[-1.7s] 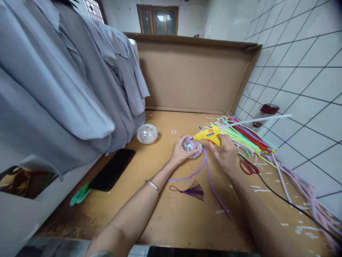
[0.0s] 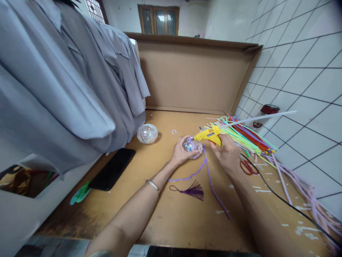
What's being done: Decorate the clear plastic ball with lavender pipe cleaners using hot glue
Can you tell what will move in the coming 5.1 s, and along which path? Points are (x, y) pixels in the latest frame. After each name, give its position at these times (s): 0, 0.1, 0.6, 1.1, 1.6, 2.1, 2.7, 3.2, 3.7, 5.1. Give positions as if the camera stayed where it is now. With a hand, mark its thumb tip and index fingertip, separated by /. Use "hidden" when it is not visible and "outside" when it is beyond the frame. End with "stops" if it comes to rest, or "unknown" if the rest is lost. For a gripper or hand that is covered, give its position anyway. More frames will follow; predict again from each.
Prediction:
yellow hot glue gun: (212, 134) (212, 134) (212, 134) (212, 134) (212, 134) (212, 134) (212, 134) (212, 134) (212, 135) (220, 135)
right hand: (212, 141)/(214, 138) (213, 141)/(215, 137) (213, 141)/(214, 137) (213, 141)/(214, 137) (213, 141)/(214, 137) (213, 141)/(215, 136) (213, 141)/(214, 137) (213, 141)/(214, 136) (213, 141)/(214, 137) (217, 140)/(222, 141)

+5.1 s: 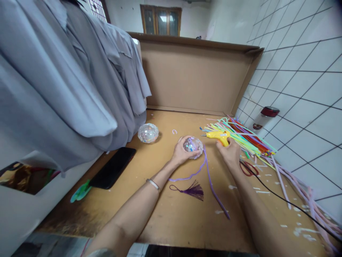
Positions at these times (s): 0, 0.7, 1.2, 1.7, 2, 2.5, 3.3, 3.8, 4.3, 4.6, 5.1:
yellow hot glue gun: (220, 136) (219, 146) (224, 151) stops
right hand: (218, 141)/(222, 142) (219, 146)/(225, 144) (200, 144)/(198, 143) (196, 140)/(193, 140) (196, 139)/(194, 140) (197, 139)/(194, 142) stops

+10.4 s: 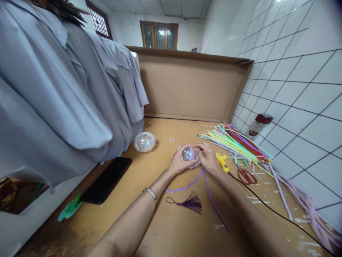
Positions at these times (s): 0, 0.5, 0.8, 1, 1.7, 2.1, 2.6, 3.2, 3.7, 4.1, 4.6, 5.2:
yellow hot glue gun: (221, 160) (216, 155) (218, 152) (220, 144) (208, 144) (208, 144) (208, 143) (207, 143) (208, 142) (209, 142) stops
right hand: (199, 150)/(193, 148) (213, 159)/(221, 159) (217, 155)/(224, 157) (218, 149)/(225, 148) (207, 151)/(211, 149) (207, 151)/(210, 150) (209, 150)/(210, 149) (209, 150)/(210, 149) (210, 150)/(211, 148) (211, 150)/(212, 148) (212, 150)/(214, 149) (212, 150)/(215, 150)

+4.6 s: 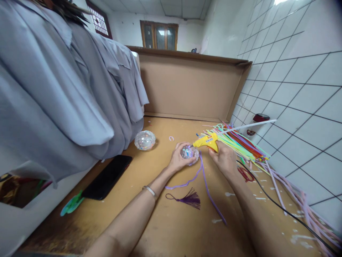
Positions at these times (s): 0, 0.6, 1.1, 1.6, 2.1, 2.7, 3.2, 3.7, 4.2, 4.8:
yellow hot glue gun: (209, 141) (210, 141) (216, 143) (217, 151) (220, 156) stops
right hand: (211, 149)/(213, 147) (211, 149)/(214, 148) (213, 149)/(217, 151) (216, 154)/(223, 155) (204, 146)/(200, 143) (195, 148)/(190, 146) stops

